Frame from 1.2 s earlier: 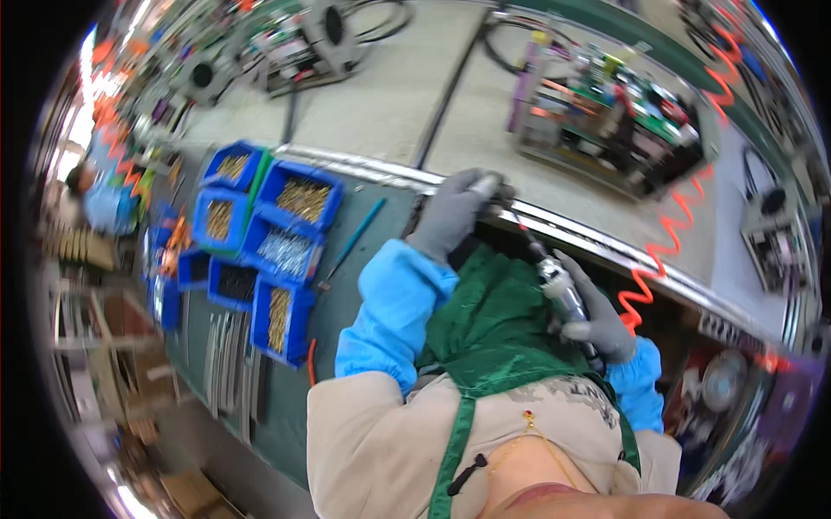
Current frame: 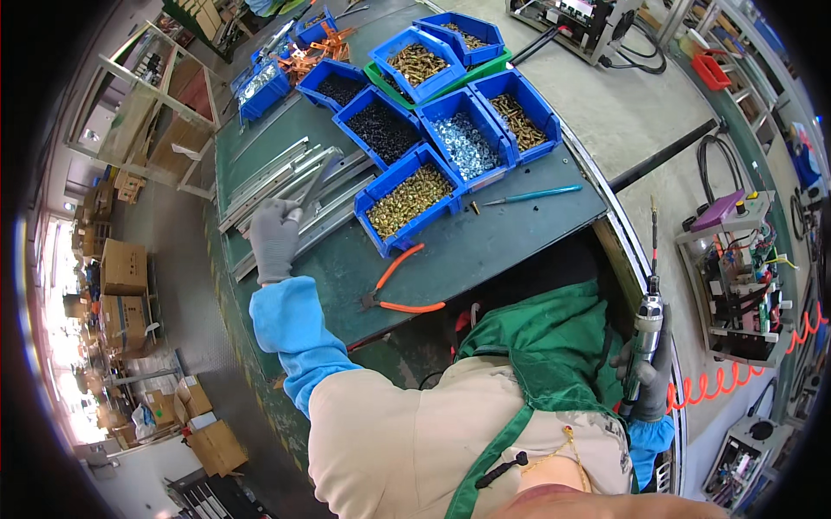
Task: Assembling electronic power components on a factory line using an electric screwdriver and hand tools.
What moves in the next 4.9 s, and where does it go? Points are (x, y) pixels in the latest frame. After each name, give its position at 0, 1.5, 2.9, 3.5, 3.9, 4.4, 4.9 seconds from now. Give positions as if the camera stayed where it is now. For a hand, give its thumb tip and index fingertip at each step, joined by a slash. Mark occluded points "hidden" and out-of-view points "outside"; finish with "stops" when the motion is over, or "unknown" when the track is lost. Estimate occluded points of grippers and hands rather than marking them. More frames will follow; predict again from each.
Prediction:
silver electric screwdriver: (647, 324) (669, 377) (688, 429) (691, 429) (687, 426) (688, 401) (697, 399)
long silver metal bar: (309, 195) (673, 122) (699, 253) (747, 282) stops
left hand: (298, 211)/(295, 207) (663, 155)/(660, 152) (680, 249)/(693, 236) (745, 290)/(760, 304) (749, 288)/(758, 293) stops
right hand: (643, 364)/(661, 306) (649, 411)/(683, 367) (680, 451)/(691, 426) (680, 450)/(693, 427) (681, 455)/(689, 421) (673, 422)/(698, 395) (688, 417)/(704, 396)

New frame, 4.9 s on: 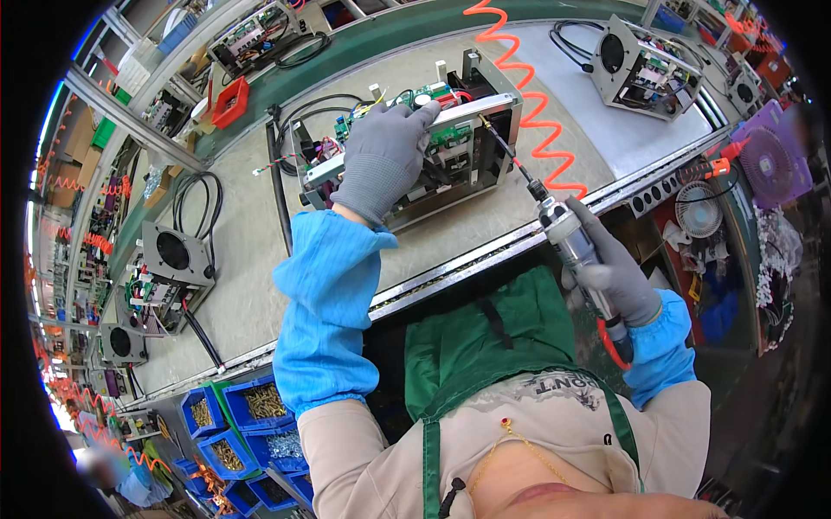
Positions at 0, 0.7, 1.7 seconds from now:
left hand: (422, 133)/(435, 107) (414, 149)/(398, 109) (265, 431)/(262, 432)
right hand: (586, 273)/(569, 207) (592, 241)/(566, 206) (588, 251)/(563, 194)

